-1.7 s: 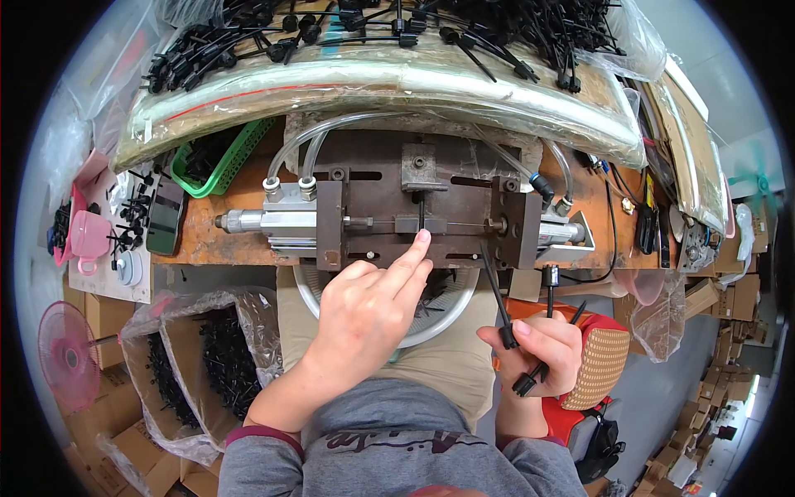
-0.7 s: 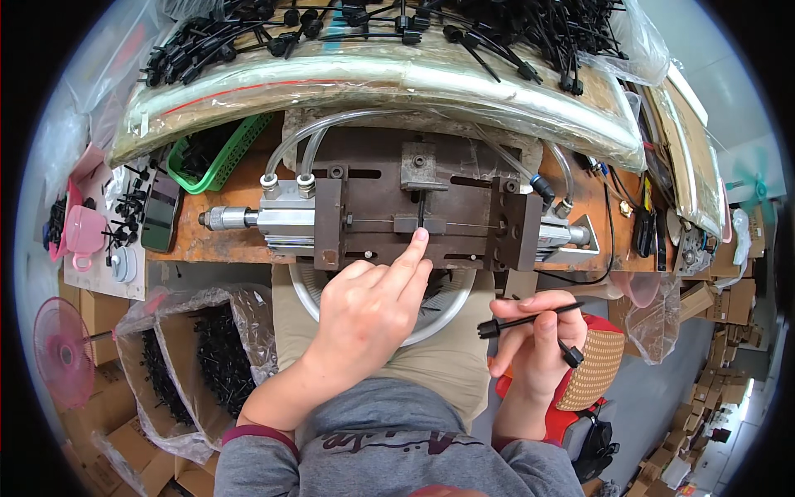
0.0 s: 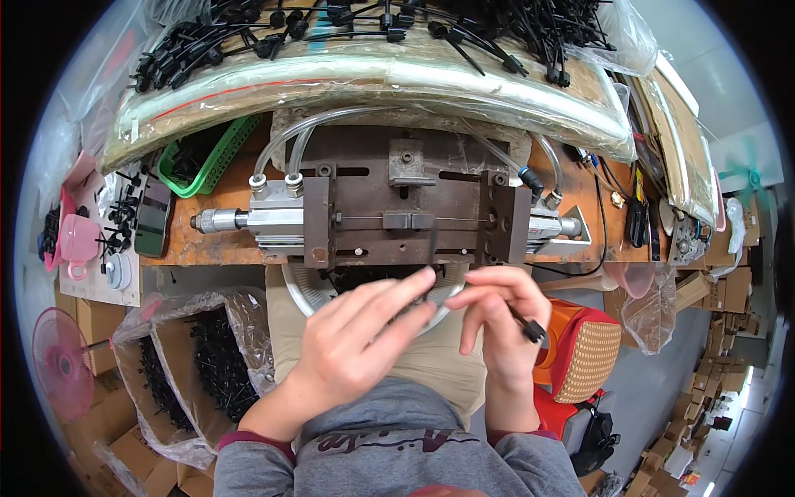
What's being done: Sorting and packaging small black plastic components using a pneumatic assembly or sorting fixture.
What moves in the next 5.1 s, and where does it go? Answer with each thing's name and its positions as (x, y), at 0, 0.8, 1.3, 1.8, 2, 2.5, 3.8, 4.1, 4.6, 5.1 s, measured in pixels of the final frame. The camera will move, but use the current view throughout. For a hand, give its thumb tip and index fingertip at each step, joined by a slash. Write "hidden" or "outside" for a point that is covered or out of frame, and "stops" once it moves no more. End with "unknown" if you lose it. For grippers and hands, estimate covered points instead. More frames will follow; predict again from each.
black plastic stem: (432, 255) (410, 211) hidden hidden hidden hidden hidden hidden hidden hidden
bunch of black plastic stems: (524, 323) (518, 291) (413, 216) (408, 212) (408, 212) hidden hidden hidden hidden hidden
bunch of black plastic stems: (477, 46) (477, 46) (477, 46) (477, 46) (477, 46) (478, 49) (532, 295) (513, 287) (473, 327) (511, 296)
black plastic stem: hidden hidden hidden hidden hidden hidden hidden hidden (434, 300) (409, 211)
left hand: (408, 331)/(424, 301) (399, 284)/(406, 265) (390, 369)/(392, 350) (387, 372)/(401, 329) (395, 374)/(401, 338) (394, 399)/(407, 361) (407, 287)/(408, 263) (407, 289)/(409, 265) (431, 342)/(433, 310) (406, 285)/(409, 266)
right hand: (478, 296)/(472, 275) (474, 344)/(510, 317) (415, 286)/(413, 270) (413, 280)/(421, 254) (485, 61)/(512, 54) (484, 66)/(497, 59) (480, 291)/(502, 279) (487, 292)/(495, 279) (457, 302)/(464, 281) (475, 303)/(481, 292)

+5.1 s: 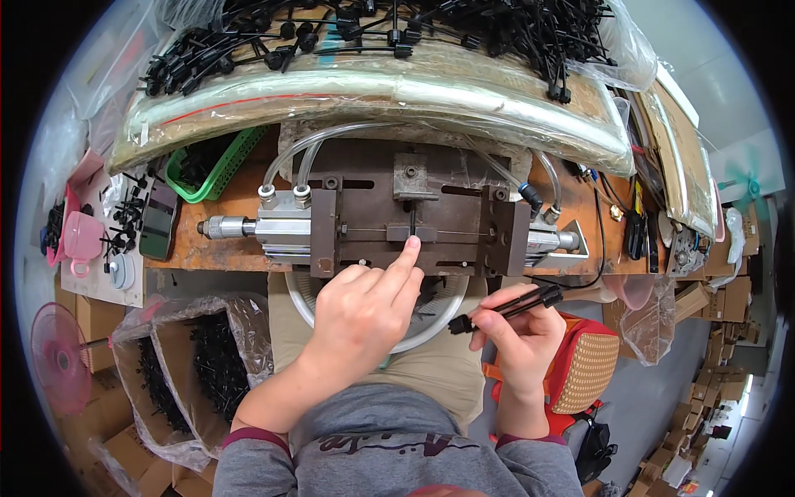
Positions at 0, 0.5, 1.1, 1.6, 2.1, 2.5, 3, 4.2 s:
bunch of black plastic stems: (509, 307) (489, 301) (498, 287) (498, 296) (501, 294) (524, 316) (449, 290) (401, 240)
black plastic stem: (412, 224) (411, 246) hidden hidden hidden hidden hidden hidden
black plastic stem: hidden hidden (455, 305) (451, 313) (426, 269) (413, 224) (412, 222) hidden
left hand: (409, 295)/(412, 277) (425, 354)/(447, 326) (417, 371)/(429, 351) (418, 374)/(425, 355) (412, 347)/(416, 320) (408, 294)/(412, 273) (407, 292)/(412, 274) (402, 388)/(384, 361)
right hand: (475, 313)/(481, 302) (455, 313)/(458, 312) (469, 290)/(451, 283) (463, 304)/(453, 305) (464, 303)/(463, 275) (547, 355)/(512, 285) (442, 340)/(448, 324) (421, 110)/(421, 87)

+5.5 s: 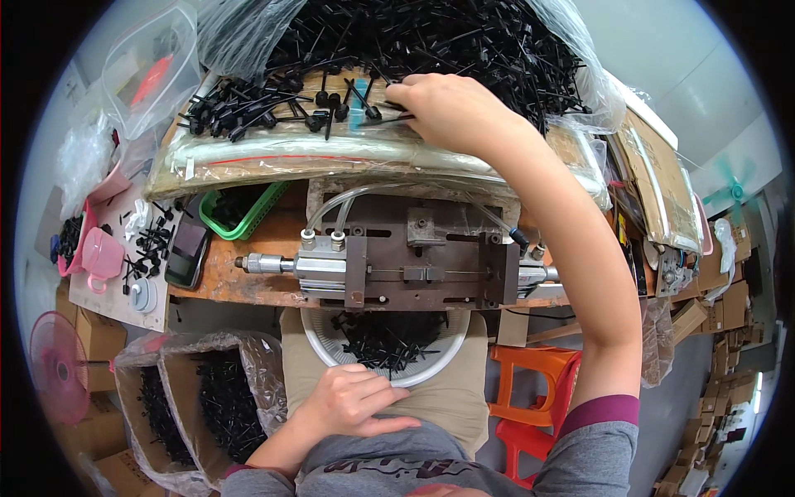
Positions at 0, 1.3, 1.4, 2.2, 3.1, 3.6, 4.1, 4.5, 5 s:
bunch of black plastic stems: (400, 112) (486, 332) (488, 332) (501, 332) (485, 342) (493, 342) (488, 342) (476, 352) (492, 347)
black plastic stem: hidden hidden hidden hidden (441, 328) (424, 265) (423, 279) hidden hidden
left hand: (412, 418)/(400, 395) (424, 345)/(420, 317) (424, 341)/(422, 315) (424, 326)/(423, 309) (434, 379)/(434, 347) (421, 327)/(425, 309) (431, 343)/(438, 323) (451, 387)/(460, 359) (430, 405)/(428, 375)
right hand: (412, 121)/(397, 100) (482, 332)/(480, 321) (489, 331)/(486, 321) (512, 319)/(505, 315) (475, 330)/(473, 328) (491, 327)/(492, 328) (479, 327)/(480, 327) (466, 336)/(461, 334) (482, 329)/(466, 322)

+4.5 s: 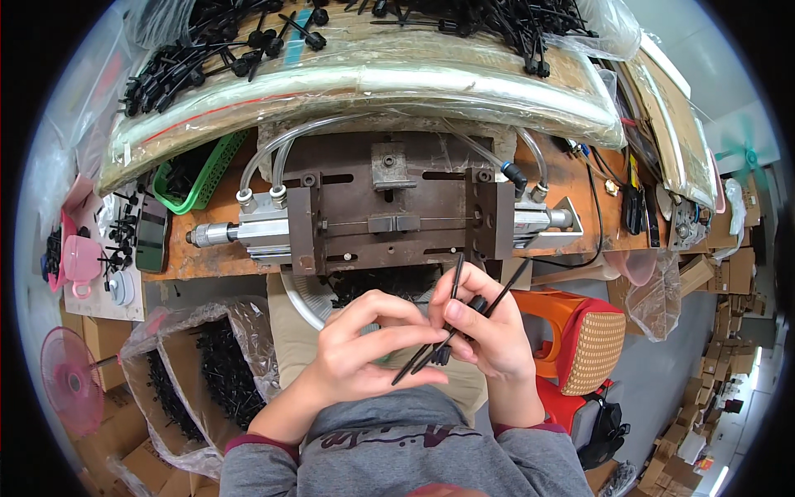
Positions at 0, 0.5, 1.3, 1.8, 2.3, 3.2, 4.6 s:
bunch of black plastic stems: (460, 323) (479, 316) (476, 331) (474, 322) (516, 302) (405, 312) (408, 319)
black plastic stem: hidden (419, 323) (426, 339) (420, 312) (393, 215) hidden hidden
black plastic stem: hidden hidden hidden hidden hidden (402, 256) (393, 220)
left hand: (434, 361)/(440, 332) (407, 385)/(400, 352) (396, 391)/(399, 365) (396, 369)/(396, 343) (397, 288)/(397, 266) (369, 281)/(440, 285) (396, 298)/(397, 274)
right hand: (447, 303)/(441, 298) (468, 292)/(448, 283) (447, 307)/(433, 312) (462, 294)/(450, 279) (513, 303)/(509, 279) (386, 341)/(390, 300) (467, 308)/(461, 285)

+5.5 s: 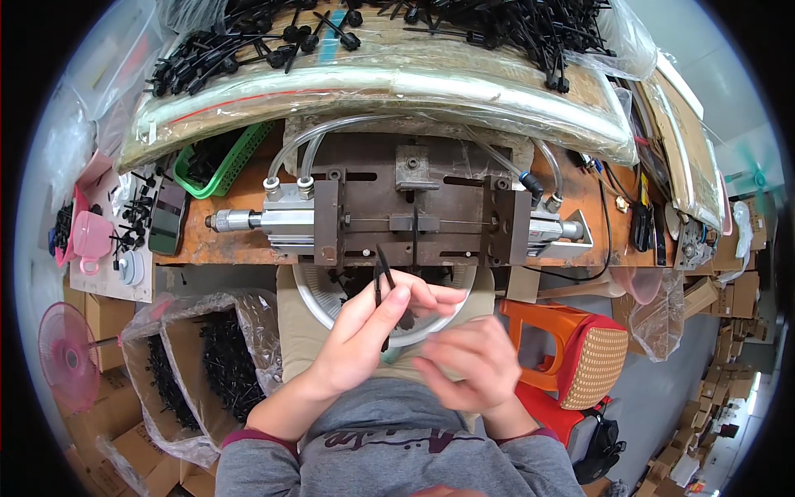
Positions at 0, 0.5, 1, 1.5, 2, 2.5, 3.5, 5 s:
bunch of black plastic stems: (388, 292) (350, 301) (338, 306) (370, 281) (406, 258) (417, 212) hidden hidden
black plastic stem: hidden (425, 264) (417, 213) (417, 212) hidden hidden hidden hidden
left hand: (407, 291)/(437, 305) (368, 291)/(389, 271) (368, 346)/(363, 254) (377, 342)/(366, 306) (392, 331)/(398, 304) (412, 285)/(416, 265) (393, 330)/(387, 302) (198, 189)/(159, 183)
right hand: (429, 354)/(433, 340) (414, 319)/(424, 298) (411, 282)/(417, 267) (422, 281)/(420, 267) (404, 338)/(412, 312) (414, 349)/(422, 330) (361, 368)/(387, 370) (379, 361)/(381, 353)

